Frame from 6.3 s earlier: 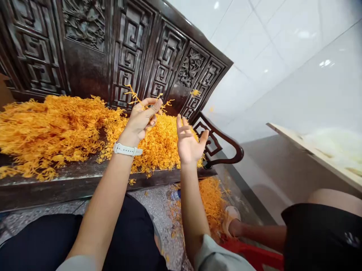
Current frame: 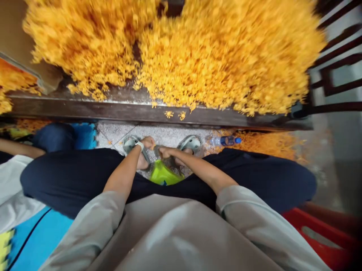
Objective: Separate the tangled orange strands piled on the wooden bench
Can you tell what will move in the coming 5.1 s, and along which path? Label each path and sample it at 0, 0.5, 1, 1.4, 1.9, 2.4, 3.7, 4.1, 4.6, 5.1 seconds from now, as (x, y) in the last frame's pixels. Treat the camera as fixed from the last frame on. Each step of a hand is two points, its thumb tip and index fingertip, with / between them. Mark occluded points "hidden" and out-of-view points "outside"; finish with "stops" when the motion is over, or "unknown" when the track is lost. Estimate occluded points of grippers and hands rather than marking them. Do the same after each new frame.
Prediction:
orange branched plastic sprig: hidden hidden hidden hidden hidden outside outside (191, 28) (216, 9) (213, 17)

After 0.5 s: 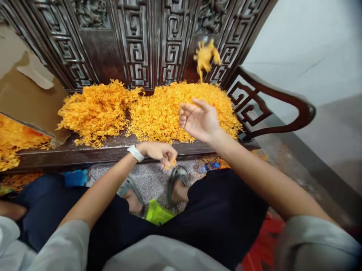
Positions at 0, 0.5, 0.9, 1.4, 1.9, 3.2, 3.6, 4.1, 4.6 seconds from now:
orange branched plastic sprig: hidden hidden hidden hidden (136, 73) (177, 106) (156, 113) (166, 106) (166, 107)
left hand: (172, 170)/(170, 166) (141, 116)/(140, 117) (130, 106)/(127, 98) (126, 109)/(118, 95) (118, 107)/(110, 100) (172, 108)/(167, 115) (153, 108)/(149, 115) (159, 108)/(153, 115) (165, 104)/(158, 111)
right hand: (190, 108)/(179, 119) (151, 166)/(151, 168) (154, 151)/(154, 151) (131, 100)/(129, 100) (145, 65)/(146, 68) (188, 84)/(190, 96) (218, 85)/(218, 90) (171, 92)/(169, 98) (167, 84)/(171, 95)

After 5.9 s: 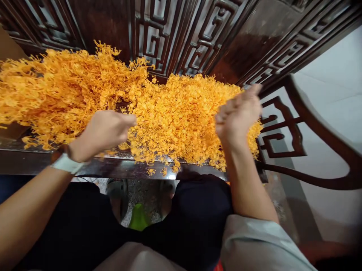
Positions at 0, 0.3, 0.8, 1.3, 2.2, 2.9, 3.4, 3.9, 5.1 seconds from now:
orange branched plastic sprig: (139, 128) (144, 122) (170, 129) (149, 81) (175, 37) (244, 75) (202, 104) (214, 66) (199, 69)
left hand: (132, 126)/(128, 132) (144, 107)/(139, 120) (181, 116)/(176, 126) (145, 86)/(149, 91) (130, 62)/(134, 78) (186, 98)/(183, 109) (116, 63)/(125, 70) (141, 108)/(133, 95) (171, 111)/(158, 128)
right hand: (238, 98)/(215, 118) (219, 110)/(213, 101) (181, 122)/(177, 131) (199, 117)/(215, 84) (200, 82)/(187, 104) (210, 86)/(209, 100) (203, 91)/(201, 102) (185, 76)/(180, 85) (178, 92)/(173, 97)

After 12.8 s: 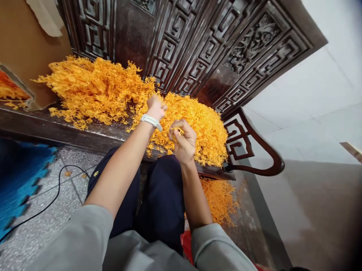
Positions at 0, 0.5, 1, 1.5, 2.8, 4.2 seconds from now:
orange branched plastic sprig: (159, 101) (166, 103) (180, 106) (204, 111) (198, 119) outside
left hand: (153, 89)/(154, 99) (155, 91)/(162, 95) unknown
right hand: (174, 130)/(171, 135) (157, 158)/(172, 172) (219, 127)/(204, 132) (219, 112)/(208, 103) (211, 105)/(201, 111) (286, 163)/(286, 160)

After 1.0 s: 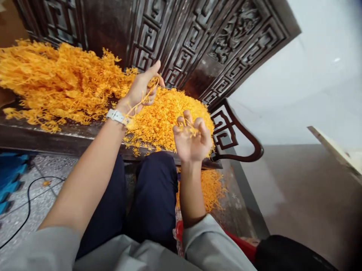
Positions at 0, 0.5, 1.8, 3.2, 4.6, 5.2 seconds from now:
orange branched plastic sprig: (164, 101) (187, 105) (183, 114) outside hidden hidden
orange branched plastic sprig: hidden hidden hidden hidden (162, 133) (179, 161)
right hand: (202, 122)/(189, 128) (202, 105)/(191, 96) (195, 98)/(186, 105) (266, 153)/(266, 150) (170, 132)/(167, 140) (214, 157)/(209, 167)

